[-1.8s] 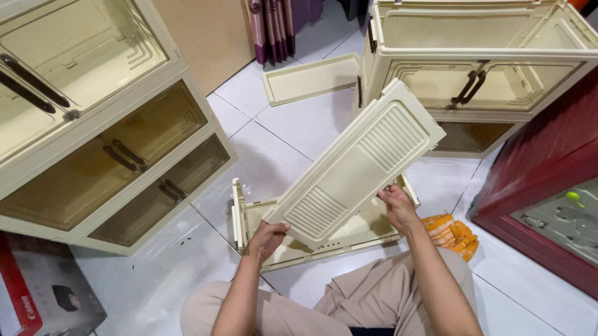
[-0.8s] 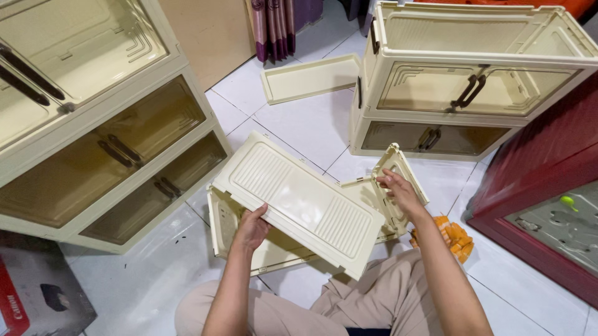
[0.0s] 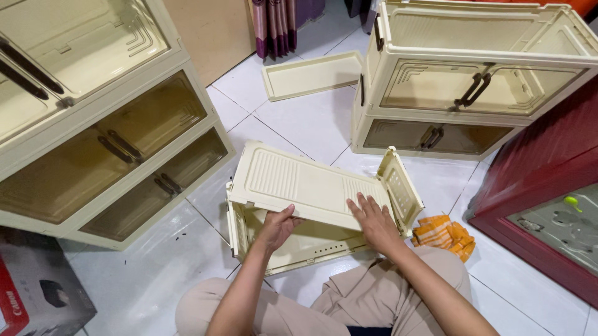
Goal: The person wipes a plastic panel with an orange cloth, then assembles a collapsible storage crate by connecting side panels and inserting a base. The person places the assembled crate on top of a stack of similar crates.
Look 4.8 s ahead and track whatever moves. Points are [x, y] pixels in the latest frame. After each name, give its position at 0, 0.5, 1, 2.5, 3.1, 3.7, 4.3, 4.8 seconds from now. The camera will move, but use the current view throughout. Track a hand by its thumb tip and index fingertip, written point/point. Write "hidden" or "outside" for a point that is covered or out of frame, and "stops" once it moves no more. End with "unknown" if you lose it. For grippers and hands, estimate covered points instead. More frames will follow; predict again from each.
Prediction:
cream ribbed plastic panel: [310, 189] [320, 210] [319, 218] [316, 215] [312, 218] [308, 215] stops
cream collapsible crate body: [316, 238] [316, 238] [314, 230] [315, 224] [311, 226] [310, 220] [315, 221] [315, 222]
left hand: [291, 205]/[297, 195] [257, 208]/[253, 194] [255, 222]/[243, 203] [263, 219]/[253, 215] [260, 218]/[249, 213] [256, 216]/[249, 211] [256, 218]/[249, 216] [257, 219]/[257, 219]
right hand: [366, 225]/[348, 198] [377, 223]/[356, 206] [371, 241]/[360, 209] [362, 195]/[340, 185] [345, 195]/[336, 186] [317, 197]/[298, 192] [297, 201]/[285, 193] [281, 208]/[261, 200]

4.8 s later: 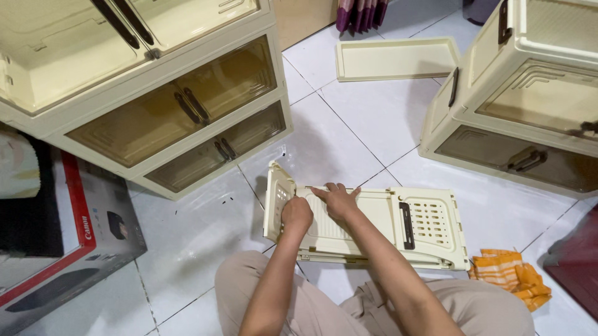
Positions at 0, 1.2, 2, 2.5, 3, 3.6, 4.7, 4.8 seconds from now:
cream ribbed plastic panel: [355, 220] [359, 216] [362, 218] [361, 220] [363, 218] [364, 219] [379, 183] [380, 179]
cream collapsible crate body: [366, 229] [365, 224] [368, 224] [369, 226] [373, 226] [367, 231] [380, 229] [380, 224]
left hand: [303, 208]/[303, 207] [299, 202]/[299, 203] [307, 208]/[306, 191] [313, 215]/[309, 194] [337, 260]/[330, 220] [308, 237]/[323, 218] [365, 174]/[373, 159] [376, 174]/[390, 151]
right hand: [332, 203]/[313, 190] [334, 240]/[319, 222] [332, 249]/[318, 231] [328, 253]/[317, 231] [340, 251]/[334, 223] [434, 246]/[424, 226] [511, 262]/[518, 239] [505, 257]/[510, 239]

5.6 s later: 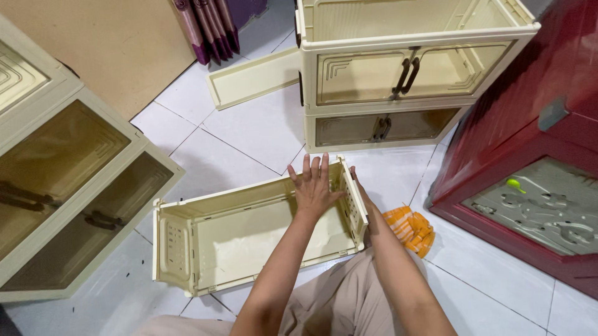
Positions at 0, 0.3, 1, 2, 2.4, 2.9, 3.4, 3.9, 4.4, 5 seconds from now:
cream ribbed plastic panel: [252, 194] [254, 193] [254, 193] [254, 191] [253, 190] [254, 194] [284, 193] [278, 195] [283, 188] [284, 187]
cream collapsible crate body: [264, 233] [263, 232] [261, 233] [259, 231] [261, 232] [266, 234] [295, 231] [295, 229] [300, 222] [300, 223]
left hand: [345, 198]/[324, 157] [325, 173]/[331, 164] [317, 204]/[329, 183] [319, 206]/[329, 182] [328, 164]/[326, 164] [328, 170]/[329, 152] [205, 202]/[185, 185] [189, 225]/[192, 213] [184, 222]/[211, 222] [187, 219]/[210, 228]
right hand: [355, 167]/[338, 168] [355, 171]/[338, 174] [355, 174]/[341, 177] [360, 167]/[346, 167] [345, 183]/[337, 155] [351, 181]/[343, 155] [342, 173]/[333, 154] [233, 245]/[228, 236] [224, 252]/[216, 223] [218, 253]/[216, 218]

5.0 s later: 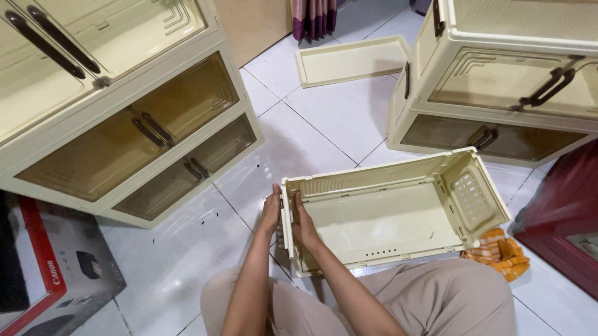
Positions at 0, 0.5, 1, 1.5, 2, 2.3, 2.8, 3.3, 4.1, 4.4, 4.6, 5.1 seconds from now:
cream ribbed plastic panel: [374, 175] [370, 173] [369, 175] [372, 172] [374, 172] [374, 169] [375, 165] [374, 163] [372, 163] [362, 169] [364, 172] [336, 157]
cream collapsible crate body: [383, 215] [380, 211] [380, 214] [380, 211] [380, 213] [377, 209] [377, 204] [376, 202] [370, 202] [356, 208] [359, 213] [331, 196]
left hand: [274, 184]/[288, 198] [256, 178]/[283, 173] [265, 181]/[287, 177] [291, 206]/[276, 178] [289, 224]/[281, 198] [280, 207]/[273, 194] [292, 221]/[284, 219] [290, 228]/[289, 233] [283, 226]/[281, 224] [272, 222]/[267, 224] [274, 223]/[253, 222] [393, 257]/[393, 234]
right hand: [295, 224]/[300, 190] [297, 213]/[294, 182] [289, 214]/[292, 179] [309, 203]/[304, 174] [337, 264]/[329, 240] [329, 250]/[318, 228] [310, 249]/[301, 233] [296, 249]/[292, 239] [306, 252]/[300, 235] [399, 254]/[391, 244] [453, 241]/[483, 227] [416, 222]/[420, 215]

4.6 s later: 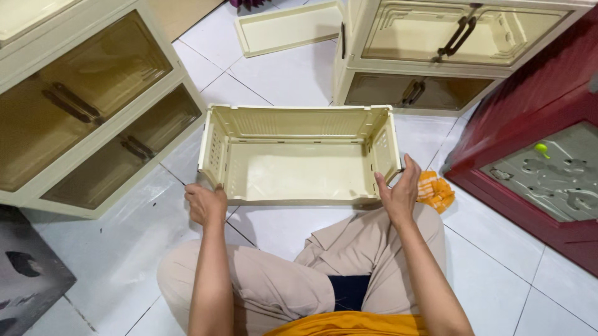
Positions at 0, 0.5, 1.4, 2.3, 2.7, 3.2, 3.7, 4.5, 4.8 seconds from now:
cream ribbed plastic panel: [299, 122] [273, 112] [272, 113] [279, 115] [278, 115] [275, 116] [279, 115] [278, 113] [282, 107]
cream collapsible crate body: [299, 161] [273, 152] [274, 150] [282, 153] [284, 151] [283, 151] [287, 151] [289, 145] [292, 140]
orange striped cloth: [435, 190] [435, 190] [435, 190] [435, 190] [430, 190] [396, 181] [359, 138] [233, 179] [311, 137]
left hand: [221, 185]/[200, 187] [336, 200]/[334, 179] [350, 191]/[345, 190] [210, 166]/[177, 163] [194, 175]/[182, 158] [200, 170]/[185, 154] [210, 160]/[191, 145] [211, 171]/[194, 142] [210, 170]/[197, 140]
right hand: [381, 174]/[403, 157] [353, 165]/[357, 158] [352, 168]/[357, 165] [370, 159]/[374, 158] [403, 178]/[421, 167] [390, 192]/[404, 178] [367, 155]/[368, 144] [247, 186]/[242, 178] [321, 153]/[321, 138]

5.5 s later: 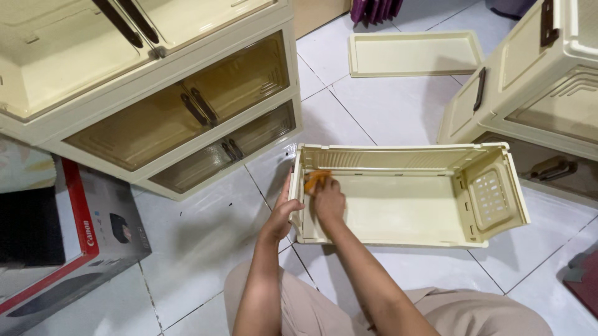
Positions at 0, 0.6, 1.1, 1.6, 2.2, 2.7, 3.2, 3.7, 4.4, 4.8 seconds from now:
cream ribbed plastic panel: [396, 159] [411, 179] [417, 181] [413, 185] [411, 184] [417, 186] [422, 187] [422, 189] [416, 187] [406, 191]
cream collapsible crate body: [398, 200] [416, 223] [420, 225] [417, 230] [414, 227] [421, 228] [423, 233] [419, 234] [409, 231] [399, 233]
orange striped cloth: [317, 181] [337, 251] [289, 209] [303, 260] [307, 171] [314, 171] [418, 163] [455, 173] [408, 176] [490, 192]
left hand: [299, 208]/[293, 169] [313, 204]/[309, 188] [318, 202]/[320, 190] [306, 206]/[309, 188] [318, 175]/[314, 173] [321, 168]/[318, 173] [331, 171]/[332, 159] [347, 174]/[344, 177] [341, 174]/[340, 173] [335, 170]/[326, 165]
right hand: [318, 192]/[322, 187] [359, 252]/[344, 238] [311, 198]/[304, 182] [323, 248]/[312, 237] [324, 181]/[322, 165] [331, 178]/[324, 162] [416, 177]/[414, 148] [460, 177]/[451, 165] [402, 186]/[402, 166] [481, 196]/[472, 176]

